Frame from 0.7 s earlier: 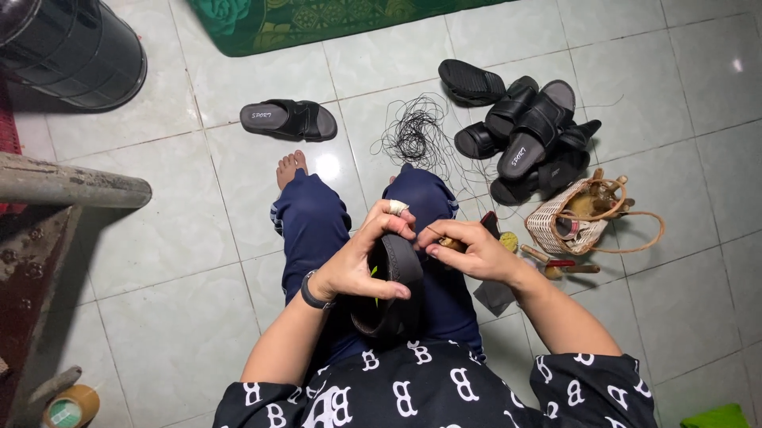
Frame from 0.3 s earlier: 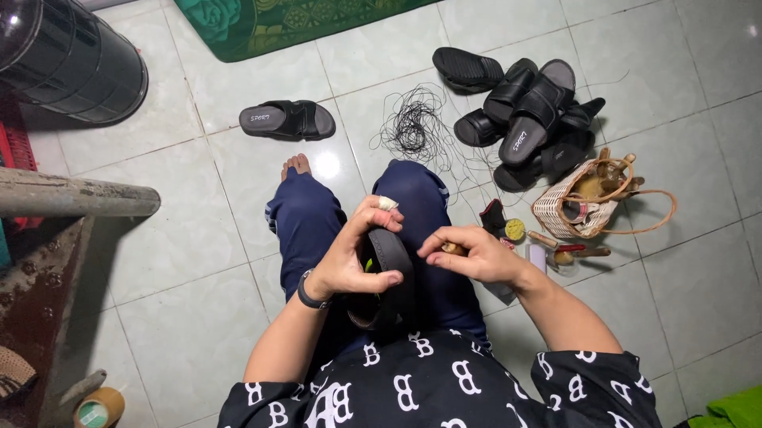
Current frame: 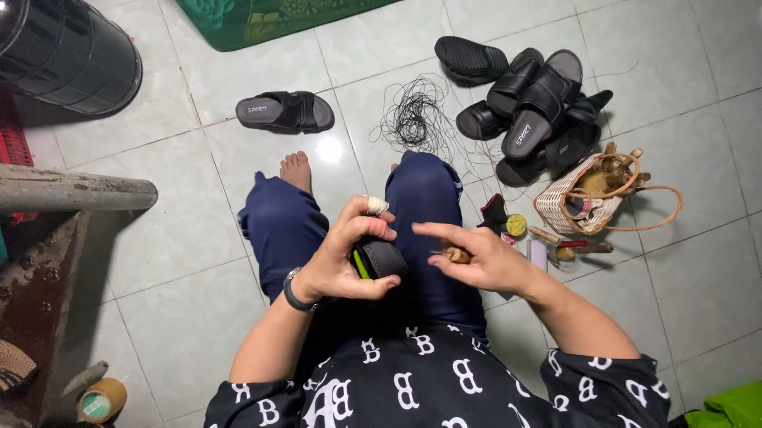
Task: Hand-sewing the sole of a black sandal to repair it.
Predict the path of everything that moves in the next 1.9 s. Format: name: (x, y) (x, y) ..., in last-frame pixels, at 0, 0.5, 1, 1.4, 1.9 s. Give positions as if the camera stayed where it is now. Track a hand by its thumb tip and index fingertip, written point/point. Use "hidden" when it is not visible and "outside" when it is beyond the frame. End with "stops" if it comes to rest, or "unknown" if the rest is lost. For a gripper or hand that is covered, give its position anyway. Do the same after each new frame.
black slide sandal: (379, 259) (380, 258) (386, 222) (378, 220) (397, 222)
left hand: (399, 281)/(392, 235) (401, 275)/(396, 240) (404, 246)/(390, 182) (394, 247)/(381, 176) (413, 250)/(399, 180)
right hand: (434, 261)/(421, 238) (428, 276)/(423, 273) (458, 235)/(446, 221) (429, 244)/(409, 227) (438, 236)/(417, 225)

